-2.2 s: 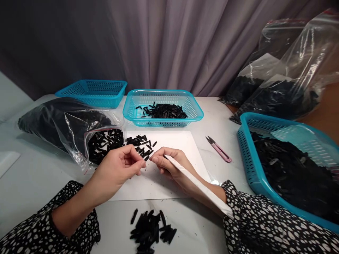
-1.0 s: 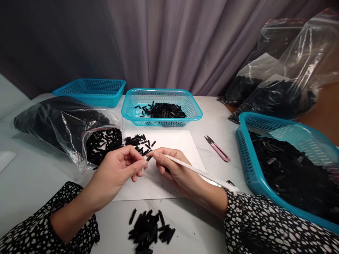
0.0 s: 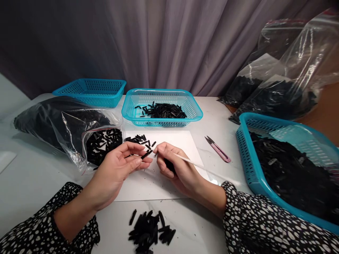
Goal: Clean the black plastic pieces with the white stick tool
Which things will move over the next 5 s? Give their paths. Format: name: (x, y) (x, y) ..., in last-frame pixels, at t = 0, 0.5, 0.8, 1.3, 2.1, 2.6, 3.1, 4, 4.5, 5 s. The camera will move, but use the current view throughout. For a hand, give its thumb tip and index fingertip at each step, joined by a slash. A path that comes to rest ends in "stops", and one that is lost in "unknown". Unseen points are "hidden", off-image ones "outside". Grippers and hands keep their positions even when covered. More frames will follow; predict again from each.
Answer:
white stick tool: (197, 166) (194, 173) (195, 176) (196, 178) (207, 164) (207, 165) (191, 164) (197, 166) (200, 163) (205, 155)
bunch of black plastic pieces: (169, 166) (165, 171) (166, 169) (169, 164) (174, 157) (174, 155) (170, 157) (170, 161) (173, 159) (175, 156)
left hand: (147, 155)/(144, 150) (148, 155)/(142, 151) (143, 154)/(143, 152) (141, 154)/(142, 152) (146, 154)/(146, 153) (143, 155)/(151, 155) (151, 146)/(148, 144) (160, 151)/(159, 160) (159, 149)/(156, 149) (159, 151)/(156, 147)
right hand: (159, 146)/(154, 154) (150, 154)/(156, 163) (153, 152)/(152, 157) (152, 152)/(148, 152) (167, 137)/(168, 151) (168, 136)/(169, 151) (161, 139)/(158, 144) (160, 142)/(166, 155) (164, 139)/(159, 146) (168, 138)/(167, 147)

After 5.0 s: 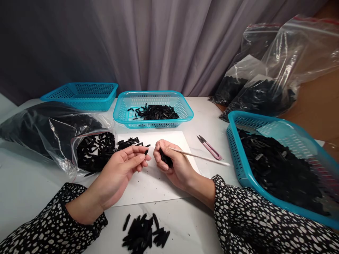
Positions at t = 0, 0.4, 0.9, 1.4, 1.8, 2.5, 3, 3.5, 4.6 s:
white stick tool: (195, 156) (193, 153) (193, 157) (198, 169) (193, 199) (194, 190) (197, 178) (184, 200) (191, 194)
bunch of black plastic pieces: (166, 159) (166, 160) (165, 162) (159, 159) hidden hidden hidden hidden hidden
small black plastic piece: (146, 152) (148, 155) (149, 154) hidden hidden (148, 163) (148, 158) (145, 161) hidden
left hand: (150, 154)/(149, 150) (152, 157)/(148, 153) (153, 156)/(148, 154) (150, 157)/(151, 160) (161, 163)/(157, 168) (155, 156)/(148, 163) (152, 154)/(151, 161) (149, 158)/(142, 167) (147, 152)/(141, 161)
right hand: (158, 141)/(159, 150) (155, 144)/(158, 151) (156, 144)/(157, 154) (154, 143)/(155, 156) (148, 154)/(152, 164) (146, 155)/(143, 160) (151, 151)/(145, 155) (148, 156)/(142, 160) (153, 149)/(148, 146)

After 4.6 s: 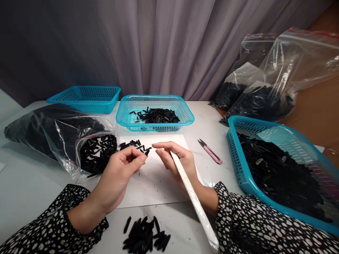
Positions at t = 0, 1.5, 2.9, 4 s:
white stick tool: (193, 196) (194, 166) (197, 163) (192, 168)
left hand: (150, 154)/(144, 163) (151, 158)/(142, 154) (149, 155)/(144, 153) (150, 156)/(143, 163)
right hand: (155, 151)/(150, 148) (153, 152)/(154, 160) (160, 143)/(160, 158) (155, 150)/(150, 150)

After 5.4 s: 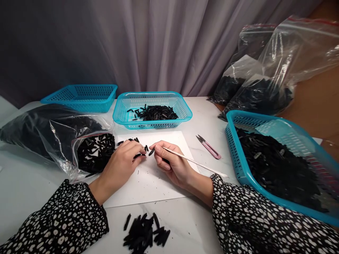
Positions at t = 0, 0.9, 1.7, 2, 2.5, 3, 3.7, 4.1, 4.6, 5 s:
white stick tool: (191, 160) (189, 163) (191, 159) (191, 159) (190, 157) (196, 154) (188, 169) (189, 165) (190, 164) (192, 153)
left hand: (143, 154)/(146, 156) (150, 151)/(146, 145) (145, 153)/(148, 156) (143, 153)/(145, 159) (143, 146)/(142, 146) (151, 148)/(140, 148) (149, 148)/(142, 147) (152, 149)/(144, 148) (150, 147)/(141, 145) (150, 148)/(141, 144)
right hand: (154, 146)/(151, 150) (153, 144)/(155, 155) (155, 144)/(161, 154) (155, 145)/(161, 154) (154, 146)/(149, 146) (158, 143)/(157, 150) (150, 150)/(149, 152) (151, 146)/(154, 154) (152, 147)/(148, 148) (156, 145)/(156, 151)

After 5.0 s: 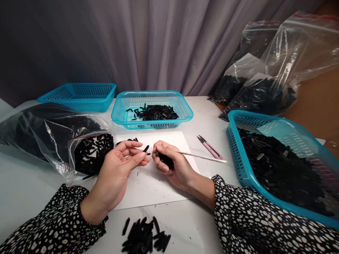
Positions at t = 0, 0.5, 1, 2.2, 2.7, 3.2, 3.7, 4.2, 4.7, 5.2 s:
white stick tool: (194, 155) (192, 160) (193, 165) (192, 163) (191, 164) (195, 158) (195, 156) (202, 206) (193, 168) (194, 165)
small black plastic piece: (146, 148) (149, 154) (151, 156) (151, 155) (151, 155) (154, 150) (155, 150) hidden hidden hidden
left hand: (150, 150)/(141, 145) (150, 155)/(145, 147) (142, 153)/(145, 160) (132, 165)/(134, 161) (133, 161)/(130, 165) (147, 150)/(147, 150) (152, 153)/(150, 151) (142, 147)/(141, 146) (147, 152)/(141, 148) (144, 150)/(145, 142)
right hand: (156, 146)/(156, 152) (151, 149)/(152, 155) (154, 149)/(151, 153) (153, 149)/(149, 151) (153, 150)/(148, 152) (156, 144)/(150, 149) (156, 143)/(151, 148) (139, 206)/(137, 214) (151, 145)/(150, 155) (152, 146)/(149, 151)

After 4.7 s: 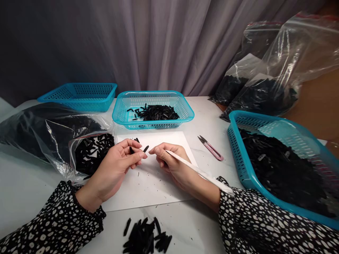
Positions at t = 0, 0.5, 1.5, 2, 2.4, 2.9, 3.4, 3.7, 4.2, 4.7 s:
white stick tool: (195, 169) (196, 165) (195, 162) (196, 163) (196, 163) (197, 156) (195, 160) (193, 163) (193, 159) (198, 158)
left hand: (149, 152)/(142, 148) (145, 150)/(147, 142) (155, 158)/(144, 154) (152, 150)/(144, 155) (148, 149)/(146, 138) (154, 155)/(155, 146) (137, 151)/(147, 149) (134, 153)/(143, 154) (143, 149)/(141, 151) (151, 152)/(142, 149)
right hand: (152, 145)/(151, 155) (154, 146)/(151, 151) (153, 149)/(155, 158) (154, 147)/(156, 158) (153, 148)/(154, 156) (157, 141)/(157, 154) (153, 149)/(157, 156) (152, 151)/(153, 154) (155, 150)/(154, 152) (158, 147)/(159, 153)

